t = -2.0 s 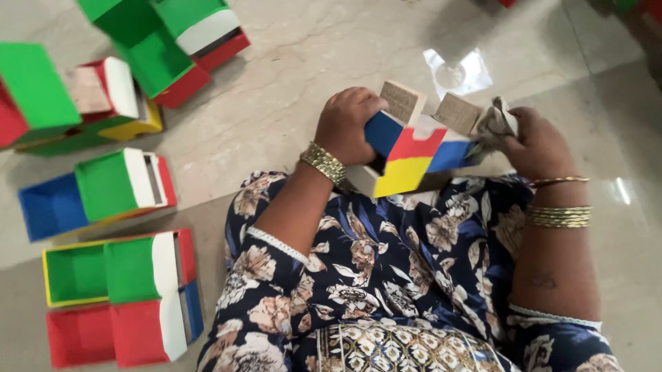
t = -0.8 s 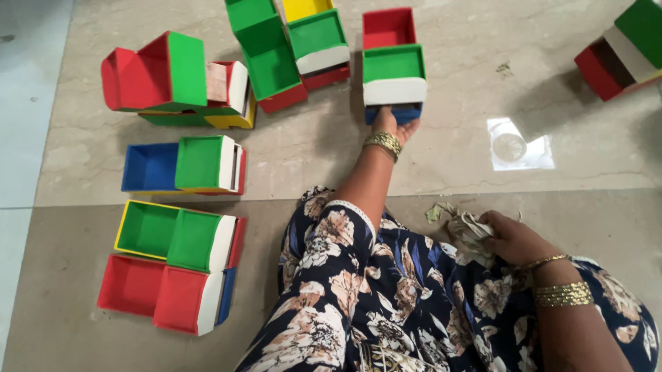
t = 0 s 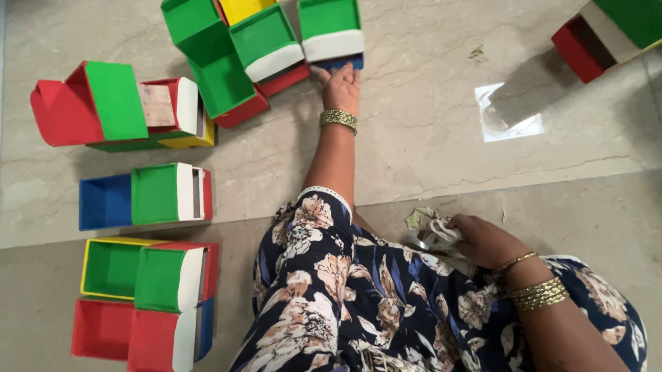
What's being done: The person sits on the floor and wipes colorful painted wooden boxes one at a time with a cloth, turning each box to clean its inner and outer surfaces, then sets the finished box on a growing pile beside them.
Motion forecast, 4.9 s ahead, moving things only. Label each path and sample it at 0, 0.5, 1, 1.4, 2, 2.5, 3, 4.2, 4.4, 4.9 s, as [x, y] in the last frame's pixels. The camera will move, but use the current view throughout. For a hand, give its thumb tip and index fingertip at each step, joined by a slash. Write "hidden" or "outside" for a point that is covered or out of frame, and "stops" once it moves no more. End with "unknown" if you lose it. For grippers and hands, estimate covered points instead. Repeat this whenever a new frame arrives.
off-white wiping cloth: [441, 235] [448, 202] [521, 98] [559, 141] outside [651, 191] [584, 234] [505, 194] [502, 163] [495, 164]
wooden toy truck box with blue roof, green sides and yellow front: hidden hidden hidden [658, 72] outside outside [614, 131] [410, 147] [422, 177] [420, 189]
wooden toy truck box with green top, yellow sides and red front: [608, 33] [608, 33] [584, 51] [609, 87] [654, 160] stops
left hand: [346, 55]/[308, 55] [453, 283]/[473, 233] [450, 244]/[451, 216] [442, 232]/[439, 209] [436, 226]/[435, 199] [429, 215]/[426, 188] [409, 145]/[412, 137] [357, 143]/[356, 117] [376, 162]/[381, 127] [392, 161]/[382, 144]
right hand: [459, 246]/[450, 225] [476, 202]/[474, 191] [533, 83]/[556, 79] [563, 147]/[583, 130] outside outside [609, 219]/[648, 187] [510, 188]/[521, 165] [524, 183]/[531, 159] [488, 162]/[504, 148]

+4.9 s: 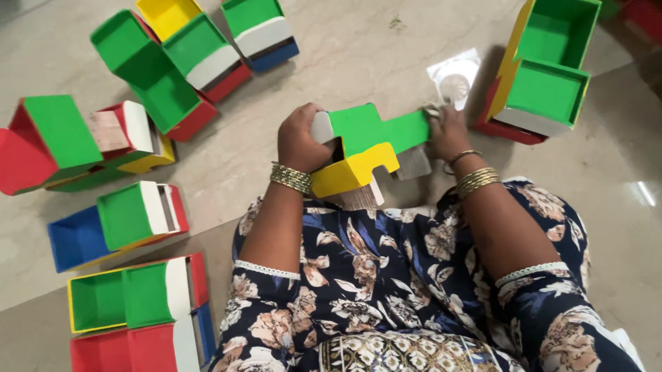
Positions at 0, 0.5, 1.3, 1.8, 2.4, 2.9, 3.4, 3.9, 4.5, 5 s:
off-white wiping cloth: [434, 116] [382, 131] [431, 126] [377, 137] [428, 113] [435, 134] [421, 121] [410, 129] [402, 142] [402, 157]
wooden toy truck box with blue roof, green sides and yellow front: [367, 148] [380, 156] [354, 135] [363, 135] [366, 113] [362, 115] [372, 132] [371, 129] [366, 112] [372, 125]
left hand: [337, 130]/[324, 116] [356, 145]/[345, 125] [312, 121]/[300, 107] [310, 108]/[306, 116] [331, 111]/[318, 106] [337, 112]/[322, 105] [355, 133]/[331, 100] [342, 123]/[332, 109] [331, 115]/[319, 108] [332, 123]/[310, 95]
right hand: [428, 115]/[438, 99] [375, 175]/[373, 140] [452, 94]/[447, 87] [370, 169]/[360, 145] [407, 136]/[411, 115] [445, 139]/[434, 117] [409, 167]/[398, 129] [410, 170]/[390, 164] [409, 157]/[403, 150] [407, 164]/[400, 139]

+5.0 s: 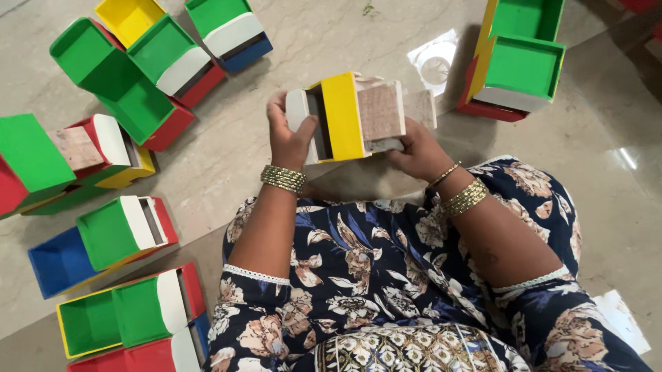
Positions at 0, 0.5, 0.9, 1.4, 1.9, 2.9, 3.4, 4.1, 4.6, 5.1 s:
off-white wiping cloth: [387, 146] [412, 126] [413, 107] [366, 128] [414, 121] [386, 122] [373, 154] [348, 112] [360, 132] [373, 114]
wooden toy truck box with blue roof, green sides and yellow front: [354, 117] [370, 107] [368, 110] [354, 117] [348, 114] [347, 122] [351, 122] [351, 109] [362, 109] [346, 92]
left hand: [313, 118]/[287, 92] [349, 180]/[354, 132] [354, 155]/[349, 139] [349, 160]/[330, 139] [335, 145]/[314, 127] [338, 132]/[315, 120] [326, 123]/[313, 118] [319, 115]/[317, 104] [341, 120]/[332, 114] [301, 106]/[309, 101]
right hand: [393, 152]/[383, 128] [413, 125]/[407, 109] [428, 121]/[416, 107] [372, 131]/[365, 102] [427, 95]/[433, 95] [384, 128]/[388, 124] [376, 136]/[361, 125] [356, 149]/[362, 133] [338, 172]/[335, 135] [376, 133]/[379, 120]

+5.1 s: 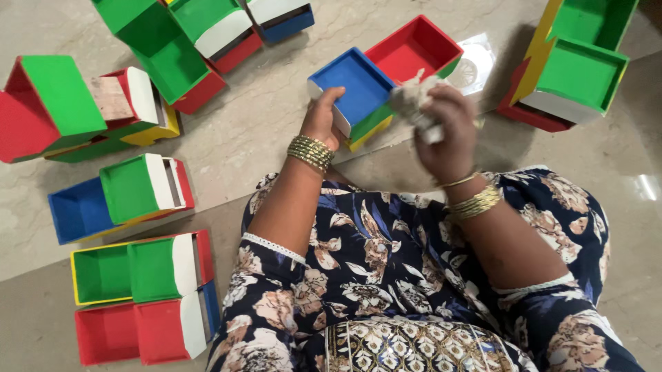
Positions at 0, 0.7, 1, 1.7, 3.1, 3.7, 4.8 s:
off-white wiping cloth: [416, 103] [463, 88] [428, 112] [420, 134] [559, 107] [447, 146] [400, 127]
wooden toy truck box with blue roof, green sides and yellow front: [385, 79] [377, 78] [297, 80] [220, 163] [196, 162] stops
wooden toy truck box with green top, yellow sides and red front: [569, 60] [569, 60] [569, 60] [569, 60] [567, 56] [436, 79] [431, 111]
left hand: [338, 87]/[344, 83] [316, 109]/[330, 96] [266, 103]/[261, 101] [214, 212]/[206, 194] [255, 247]/[248, 245] [393, 162]/[392, 100] [390, 136]/[379, 114]
right hand: [415, 124]/[421, 111] [472, 76]/[483, 57] [428, 113]/[427, 95] [415, 135]/[417, 115] [588, 97]/[599, 88] [466, 132]/[470, 107] [400, 163]/[401, 147]

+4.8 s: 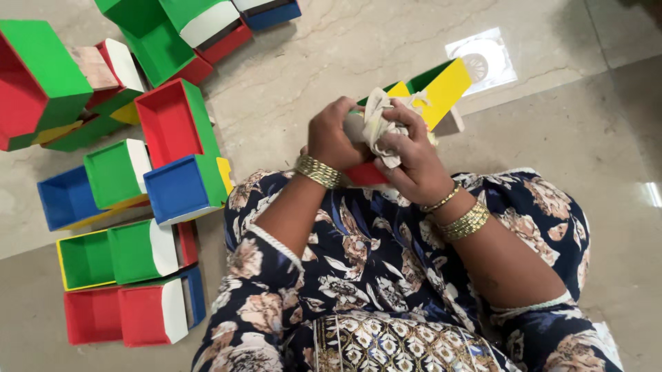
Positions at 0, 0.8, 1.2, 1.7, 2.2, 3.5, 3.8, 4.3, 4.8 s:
off-white wiping cloth: [383, 124] [461, 64] [396, 107] [420, 95] [426, 99] [426, 98] [464, 91] [399, 110] [461, 114]
wooden toy truck box with green top, yellow sides and red front: [414, 109] [393, 123] [391, 121] [393, 121] [392, 110] [391, 97] [385, 88] [390, 91] [406, 102]
left hand: [373, 132]/[361, 110] [355, 121]/[345, 98] [351, 121]/[341, 99] [356, 124]/[347, 100] [350, 107]/[339, 85] [332, 81]/[324, 81] [339, 77]/[327, 81] [348, 78]/[339, 75] [363, 93]/[344, 79]
right hand: [382, 161]/[382, 144] [454, 73]/[471, 48] [397, 112]/[395, 97] [420, 98]/[420, 85] [426, 95]/[426, 80] [418, 124]/[417, 92] [471, 116]/[485, 71] [419, 155]/[391, 117] [425, 124]/[430, 102]

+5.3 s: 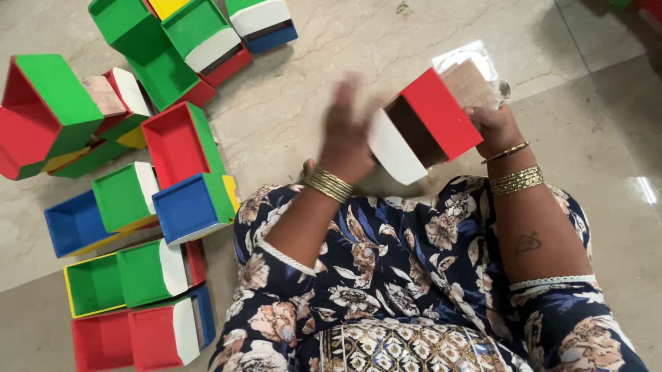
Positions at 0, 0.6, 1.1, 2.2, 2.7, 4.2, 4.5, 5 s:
off-white wiping cloth: [501, 93] [457, 98] [448, 95] [389, 133] [374, 158] [446, 123] [426, 138] [424, 139]
wooden toy truck box with green top, yellow sides and red front: [432, 122] [394, 99] [374, 83] [385, 109] [381, 115] [350, 77] [205, 100] [139, 163]
left hand: [373, 144]/[378, 91] [368, 133]/[369, 113] [354, 115]/[331, 91] [373, 119]/[359, 115] [346, 106]/[339, 107] [328, 112]/[313, 101] [232, 166]/[213, 155] [169, 235]/[156, 218]
right hand: [473, 109]/[459, 81] [459, 118]/[459, 88] [437, 92]/[455, 75] [376, 166]/[369, 128] [387, 178]/[375, 152] [450, 111]/[426, 100] [425, 131]/[420, 122] [421, 149]/[422, 135]

